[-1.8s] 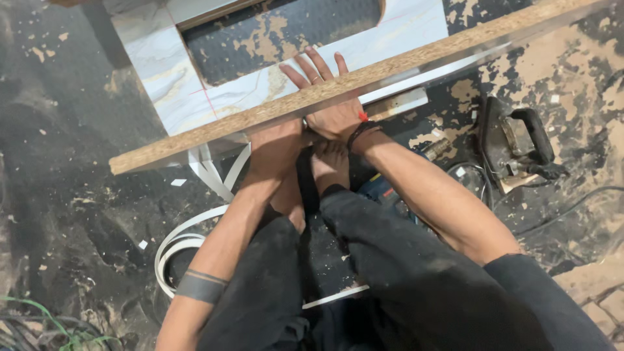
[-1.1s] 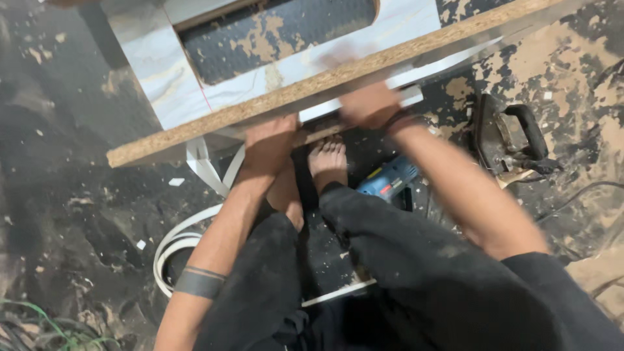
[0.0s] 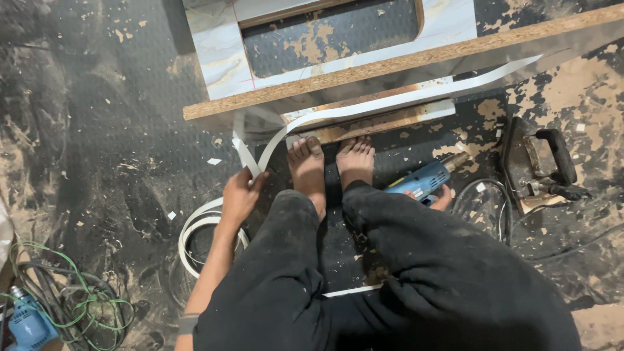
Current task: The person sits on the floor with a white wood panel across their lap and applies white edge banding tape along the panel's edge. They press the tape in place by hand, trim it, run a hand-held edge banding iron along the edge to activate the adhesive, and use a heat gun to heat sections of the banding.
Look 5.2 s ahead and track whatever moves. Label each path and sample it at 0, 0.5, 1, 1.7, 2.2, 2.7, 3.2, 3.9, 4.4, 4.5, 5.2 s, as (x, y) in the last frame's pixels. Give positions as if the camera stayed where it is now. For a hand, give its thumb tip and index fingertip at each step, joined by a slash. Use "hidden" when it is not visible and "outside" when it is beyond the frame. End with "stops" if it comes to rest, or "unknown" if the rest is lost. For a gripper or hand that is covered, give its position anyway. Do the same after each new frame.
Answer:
marble-laminated chipboard panel: (409, 74) (409, 74) (403, 70) (447, 63) (484, 55) (452, 65) (413, 75) (386, 78) (387, 79) (388, 79) (377, 81)
white edge banding tape: (268, 154) (253, 160) (278, 147) (269, 125) (341, 95) (347, 107) (351, 110) (347, 111) (350, 111) (357, 112) (348, 110)
black clothes iron: (536, 163) (536, 163) (536, 163) (536, 163) (530, 160) (513, 169) (447, 125) (398, 130) (400, 129) (418, 122) (383, 135)
blue heat gun: (421, 182) (388, 260) (378, 265) stops
left hand: (266, 173)/(258, 168) (223, 173)/(203, 140) (277, 172)/(269, 158) (261, 140)/(249, 116) (343, 98)/(335, 78) (341, 122)/(343, 110) (348, 128)/(347, 117) (350, 126)/(349, 115) (351, 130)/(349, 120) (349, 131)/(347, 119) (339, 130)/(335, 120)
right hand: (353, 148)/(364, 130) (349, 140)/(358, 125) (423, 81)/(422, 50) (484, 65)/(483, 37) (533, 148)/(560, 140) (530, 152)/(534, 147) (453, 99)/(463, 91) (396, 94)/(411, 85) (398, 95)/(416, 89) (422, 85)/(438, 75) (376, 97)/(384, 87)

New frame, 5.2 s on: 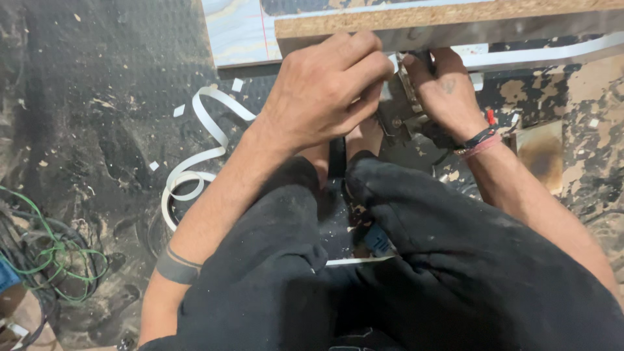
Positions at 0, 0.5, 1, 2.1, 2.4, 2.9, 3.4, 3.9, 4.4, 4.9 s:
marble-laminated chipboard panel: (458, 24) (441, 25) (439, 24) (465, 25) (470, 27) (474, 21) (476, 19) (461, 20) (481, 21) (499, 17)
white edge banding tape: (392, 64) (449, 63) (440, 65) (454, 65) (452, 64) (385, 69) (384, 69) (450, 65) (474, 61) (389, 66)
black clothes iron: (409, 102) (395, 108) (392, 111) (388, 104) (383, 100) (416, 95) (408, 91) (388, 103) (399, 94) (489, 96)
left hand: (375, 88)/(375, 74) (371, 83)/(372, 71) (375, 75)/(373, 62) (367, 69)/(370, 56) stops
right hand: (409, 56)/(417, 47) (397, 64)/(398, 55) (391, 56)/(394, 54) (383, 62)/(397, 56) (380, 62)/(391, 52) (417, 51)/(431, 57) (408, 53)/(423, 58) (383, 61)/(399, 53) (393, 59)/(413, 65) (494, 64)/(505, 62)

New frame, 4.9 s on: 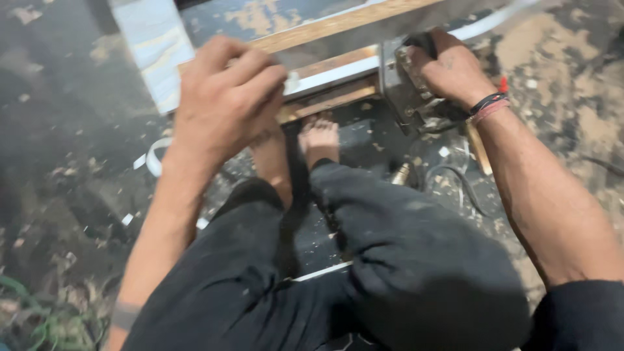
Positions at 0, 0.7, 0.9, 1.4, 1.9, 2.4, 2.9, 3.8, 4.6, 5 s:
marble-laminated chipboard panel: (375, 21) (368, 21) (365, 22) (349, 24) (350, 22) (365, 18) (355, 21) (360, 22) (371, 21) (375, 19)
white edge banding tape: (297, 84) (296, 77) (297, 77) (349, 65) (312, 79) (310, 80) (310, 79) (300, 78) stops
black clothes iron: (411, 86) (498, 126) (508, 121) stops
right hand: (415, 55)/(427, 50) (510, 108)/(516, 101) (461, 89)/(462, 73) (290, 86)/(290, 69) (340, 66)/(330, 32) (388, 31)/outside (312, 85)/(310, 68) (296, 119)/(302, 90) (327, 118)/(326, 71) (330, 107)/(356, 60)

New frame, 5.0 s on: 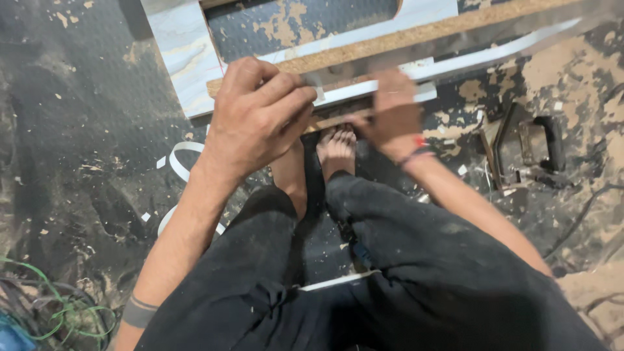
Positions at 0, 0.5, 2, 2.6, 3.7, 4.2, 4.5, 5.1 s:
marble-laminated chipboard panel: (405, 46) (406, 45) (437, 41) (427, 23) (317, 31) (295, 16) (297, 26) (296, 38)
white edge banding tape: (324, 97) (325, 96) (323, 96) (294, 114) (345, 122) (190, 140) (236, 125) (226, 134)
left hand: (307, 112)/(308, 95) (307, 112)/(307, 94) (304, 119)/(308, 101) (278, 130)/(276, 100) (310, 138)/(331, 115) (352, 43)/(339, 38) (355, 43)/(349, 62) (370, 75)/(361, 65)
right hand: (349, 119)/(379, 75) (405, 69)/(424, 67) (518, 37)/(510, 33) outside (363, 71)/(351, 20) (374, 38)/(365, 16) (370, 86)/(378, 71) (373, 92)/(377, 86)

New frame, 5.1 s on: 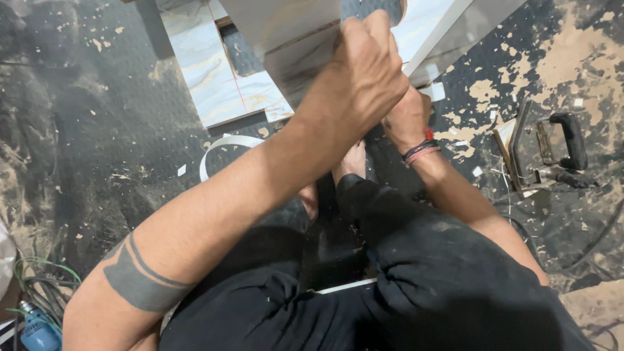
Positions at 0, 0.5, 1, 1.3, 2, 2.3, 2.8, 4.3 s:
marble-laminated chipboard panel: (302, 49) (298, 51) (238, 17) (249, 12) (262, 33) (268, 42) (289, 48) (290, 58)
white edge banding tape: (239, 141) (288, 109) (482, 31) (448, 29) (442, 21) (205, 141) (210, 134) (212, 135)
black clothes iron: (549, 146) (549, 146) (549, 146) (549, 146) (531, 153) (475, 173) (397, 163) (392, 144)
left hand: (370, 79)/(361, 70) (209, 138)/(228, 78) (408, 15)/outside (379, 45)/(373, 48) (390, 43)/(383, 42) (389, 26)/(386, 25) (409, 35)/(401, 37) (412, 15)/(410, 34)
right hand: (380, 96)/(384, 90) (367, 91)/(367, 81) (370, 98)/(376, 89) (399, 113)/(401, 95) (544, 121)/(551, 122) (497, 135)/(499, 143) (421, 105)/(417, 104) (412, 63)/(405, 48)

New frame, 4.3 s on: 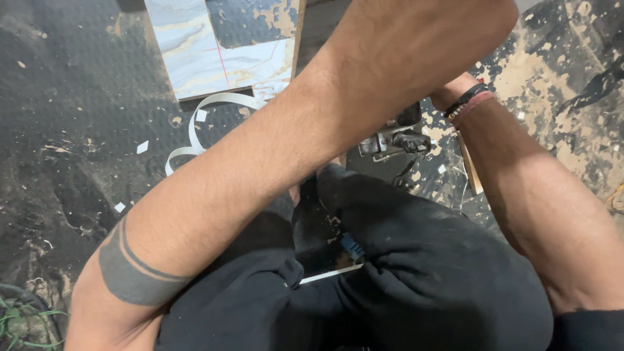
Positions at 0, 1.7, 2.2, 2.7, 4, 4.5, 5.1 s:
marble-laminated chipboard panel: (317, 24) hidden hidden hidden outside outside (395, 77)
white edge banding tape: (219, 99) hidden hidden (255, 198) (335, 103) (335, 103) (304, 163)
black clothes iron: (392, 132) (393, 124) (397, 119) (411, 107) (459, 93) (426, 84) (419, 105)
right hand: (406, 58)/(398, 44) (388, 61)/(383, 49) (376, 70)/(374, 67) (343, 71)/(342, 75) (341, 25)/(344, 51) (332, 15)/(335, 43) (336, 32)/(332, 52)

